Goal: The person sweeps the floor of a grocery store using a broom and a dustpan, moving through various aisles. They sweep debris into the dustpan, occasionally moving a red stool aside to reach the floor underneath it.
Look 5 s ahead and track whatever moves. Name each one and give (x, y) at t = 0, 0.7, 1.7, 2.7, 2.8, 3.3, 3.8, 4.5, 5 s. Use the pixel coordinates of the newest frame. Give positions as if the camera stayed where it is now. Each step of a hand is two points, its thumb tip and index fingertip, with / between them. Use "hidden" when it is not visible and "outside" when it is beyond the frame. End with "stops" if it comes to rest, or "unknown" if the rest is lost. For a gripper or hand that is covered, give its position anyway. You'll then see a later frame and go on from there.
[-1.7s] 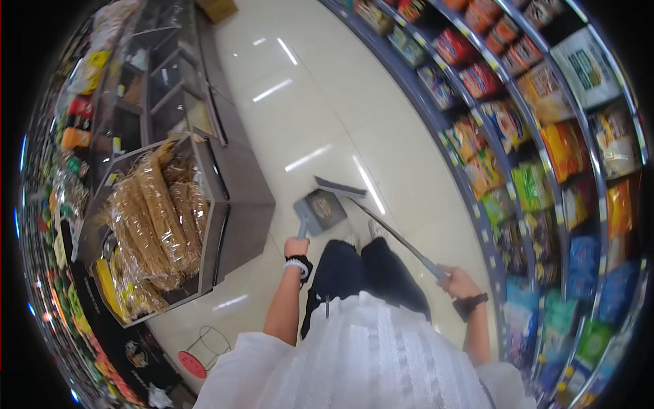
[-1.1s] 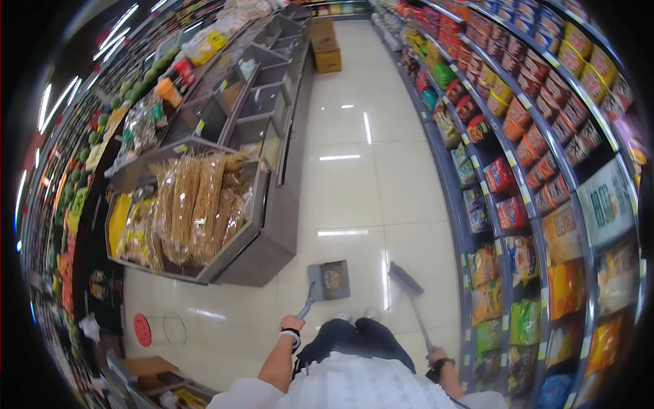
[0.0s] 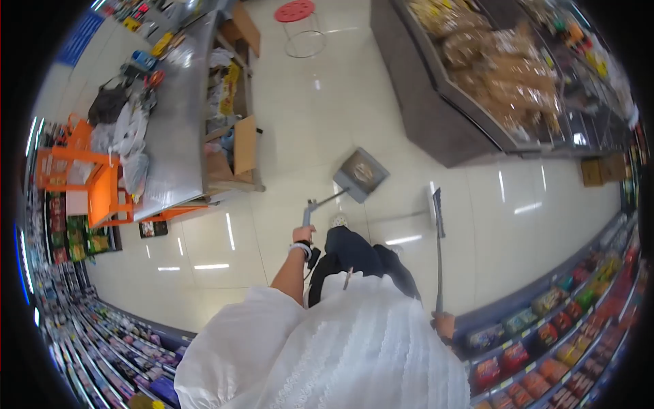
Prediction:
gray long-handled dustpan: (360, 175) (314, 195) (311, 73) outside outside outside outside outside outside
gray broom: (439, 248) (347, 179) (370, 71) outside outside outside outside outside outside
left hand: (313, 227)/(311, 232) (300, 252)/(299, 255) (296, 145)/(295, 151) outside/(298, 1) outside outside outside outside outside
right hand: (435, 313)/(438, 319) (401, 226)/(413, 211) (411, 107)/(414, 109) (371, 1)/(374, 2) outside outside outside outside outside

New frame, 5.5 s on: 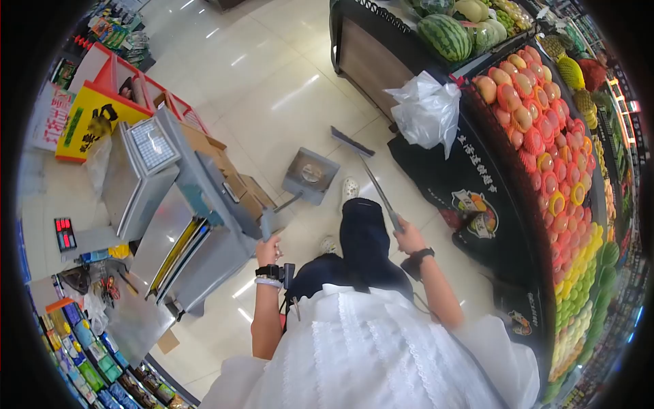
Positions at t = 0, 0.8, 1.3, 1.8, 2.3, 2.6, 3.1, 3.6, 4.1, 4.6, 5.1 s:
gray long-handled dustpan: (310, 176) (302, 102) (308, 93) (305, 98) (298, 101) (295, 102) (289, 107) (264, 129) (255, 124) (239, 128) (233, 103)
gray broom: (374, 182) (364, 86) (373, 108) (379, 101) (347, 106) (357, 94) (326, 100) (313, 106) (308, 93) (279, 109) (291, 51)
left hand: (277, 238)/(275, 244) (266, 165)/(265, 172) (264, 136)/(261, 142) (270, 118)/(266, 126) (279, 117)/(272, 123) (279, 118)/(273, 124) (263, 128)/(258, 134) (245, 153)/(246, 160) (241, 144)/(240, 152) (237, 140)/(237, 147) (216, 133)/(212, 136)
right hand: (397, 233)/(399, 219) (388, 129)/(384, 116) (386, 157)/(385, 145) (390, 140)/(394, 133) (391, 130)/(390, 130) (381, 133)/(383, 126) (370, 125)/(369, 126) (340, 139)/(337, 131) (346, 122)/(345, 117) (331, 112)/(330, 116) (318, 75)/(325, 79)

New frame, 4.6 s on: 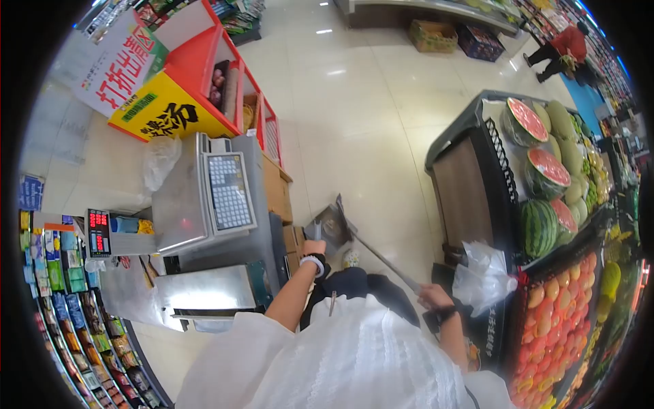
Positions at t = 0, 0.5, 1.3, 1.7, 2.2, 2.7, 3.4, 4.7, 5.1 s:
gray long-handled dustpan: (327, 229) (333, 201) (383, 79) (390, 46) (412, 36) (442, 31) (464, 20) (501, 29) (517, 35)
gray broom: (377, 254) (418, 199) (444, 95) (443, 65) (452, 72) (487, 65) (498, 61) (523, 57) (538, 64)
left hand: (321, 244)/(316, 246) (304, 224)/(299, 229) (348, 93)/(344, 94) (356, 51)/(353, 52) (382, 31)/(379, 31) (412, 15)/(410, 14) (440, 7)/(437, 6) (486, 16)/(483, 15) (501, 21)/(499, 21)
right hand: (419, 293)/(415, 290) (429, 255)/(432, 263) (456, 133)/(458, 140) (446, 85)/(447, 88) (448, 84)/(448, 87) (481, 72)/(481, 76) (489, 60)/(493, 67) (526, 59)/(525, 64) (534, 62)/(534, 65)

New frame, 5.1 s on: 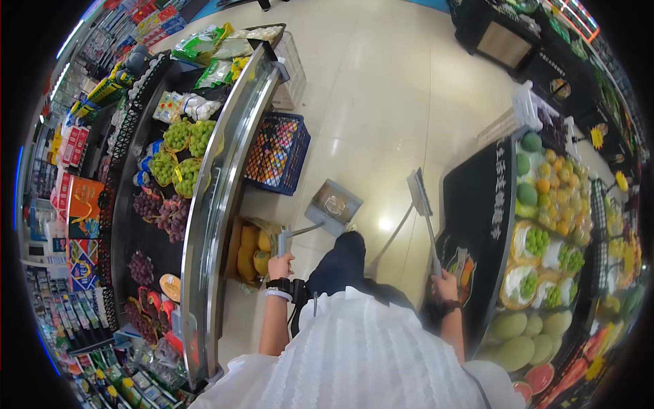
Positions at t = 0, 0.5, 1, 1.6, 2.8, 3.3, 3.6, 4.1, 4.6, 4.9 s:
gray long-handled dustpan: (333, 208) (322, 144) (335, 90) (329, 55) (318, 49) (316, 60) (315, 62) (320, 72) (330, 59) (343, 44)
gray broom: (428, 225) (422, 150) (414, 77) (383, 36) (338, 14) (327, 29) (338, 17) (342, 29) (364, 18) (383, 6)
left hand: (291, 255)/(289, 262) (303, 179)/(301, 187) (316, 115)/(317, 122) (316, 73)/(317, 75) (327, 59)/(330, 61) (324, 68)/(329, 74) (323, 70)/(328, 75) (328, 80)/(328, 89) (323, 72)/(324, 73) (327, 50)/(326, 51)
right hand: (434, 277)/(434, 270) (442, 192)/(441, 191) (442, 104)/(440, 105) (409, 48)/(410, 47) (371, 1)/(367, 7) (359, 22)/(353, 26) outside/(359, 4) (372, 28)/(368, 30) (394, 15)/(395, 19) (410, 11)/(411, 15)

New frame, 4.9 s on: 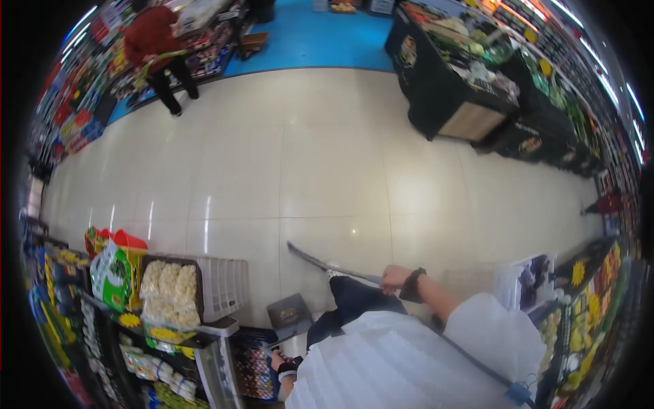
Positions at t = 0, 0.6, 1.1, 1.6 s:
gray long-handled dustpan: (289, 316) (323, 219) (345, 168) (378, 164)
gray broom: (335, 269) (408, 221) (418, 254) (435, 248)
left hand: (279, 349)/(279, 355) (276, 255)/(271, 262) (290, 177)/(283, 180) (333, 149)/(328, 149)
right hand: (384, 287)/(386, 290) (418, 255)/(415, 253) (399, 274)/(397, 276) (415, 276)/(416, 280)

